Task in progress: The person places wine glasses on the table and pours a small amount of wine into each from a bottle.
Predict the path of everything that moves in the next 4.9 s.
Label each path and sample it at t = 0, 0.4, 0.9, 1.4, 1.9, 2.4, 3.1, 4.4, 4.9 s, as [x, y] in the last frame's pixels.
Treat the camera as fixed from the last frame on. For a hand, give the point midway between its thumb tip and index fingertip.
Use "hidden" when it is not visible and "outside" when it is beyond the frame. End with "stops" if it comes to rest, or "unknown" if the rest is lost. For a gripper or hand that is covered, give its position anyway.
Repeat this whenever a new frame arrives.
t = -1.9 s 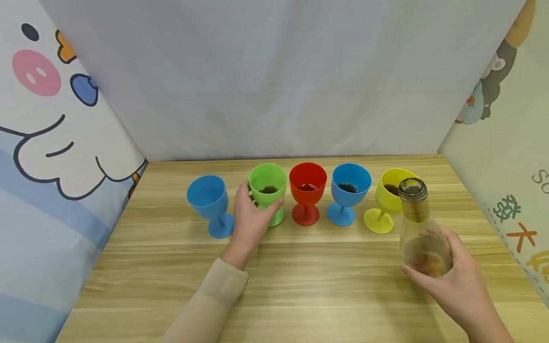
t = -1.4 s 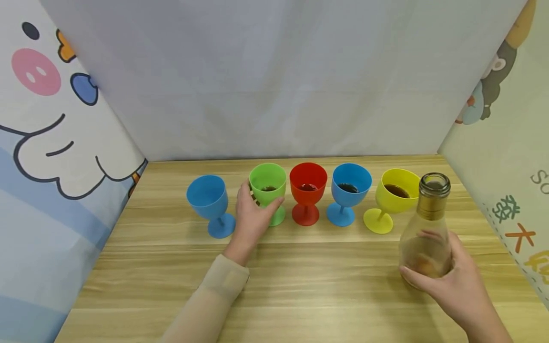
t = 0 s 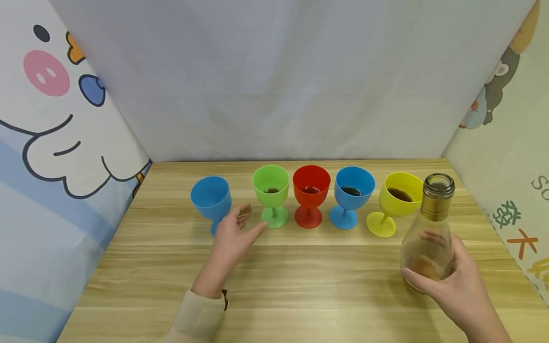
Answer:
blue plastic goblet: [214, 205] [214, 205] [214, 205] [214, 205] [214, 205] [217, 205] [239, 217] [296, 241] [305, 245]
clear glass wine bottle: [430, 238] [429, 237] [430, 237] [431, 237] [430, 237] [431, 237] [424, 236] [405, 238] [428, 239]
left hand: [257, 211] [249, 217] [236, 221] [213, 217] [210, 199] [218, 198] [240, 208] [293, 235] [304, 241]
right hand: [401, 243] [402, 242] [402, 241] [404, 241] [403, 243] [404, 243] [407, 241] [410, 241] [423, 237]

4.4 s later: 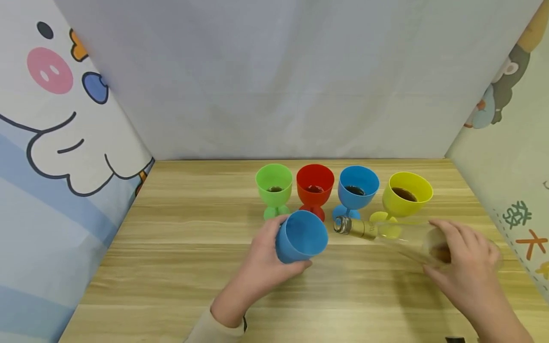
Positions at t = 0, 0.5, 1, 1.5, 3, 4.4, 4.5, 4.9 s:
blue plastic goblet: [299, 240] [308, 245] [312, 248] [313, 249] [314, 246] [312, 244] [312, 244] [307, 241]
clear glass wine bottle: [410, 238] [434, 239] [443, 237] [446, 233] [446, 224] [446, 222] [445, 224] [440, 232]
left hand: [296, 234] [307, 241] [310, 243] [310, 244] [311, 241] [310, 239] [309, 239] [304, 234]
right hand: [416, 242] [429, 237] [439, 232] [443, 227] [444, 215] [443, 217] [441, 218] [434, 228]

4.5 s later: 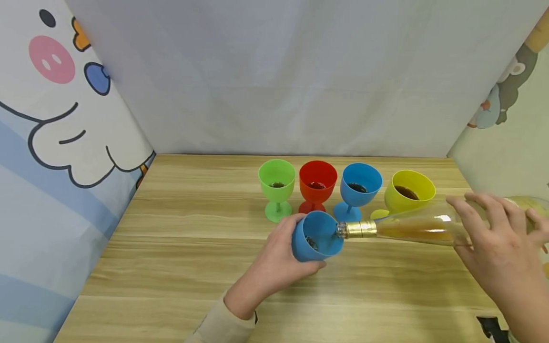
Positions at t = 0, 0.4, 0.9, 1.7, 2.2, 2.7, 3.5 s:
blue plastic goblet: [315, 240] [310, 238] [293, 231] [244, 208] [234, 198] [235, 191] hidden
clear glass wine bottle: [447, 223] [441, 230] [429, 237] [471, 216] [476, 203] [473, 200] hidden
left hand: [312, 235] [306, 231] [292, 221] [246, 201] [235, 189] [237, 184] unknown
right hand: [443, 217] [435, 227] [431, 235] [443, 218] [442, 205] [440, 201] unknown

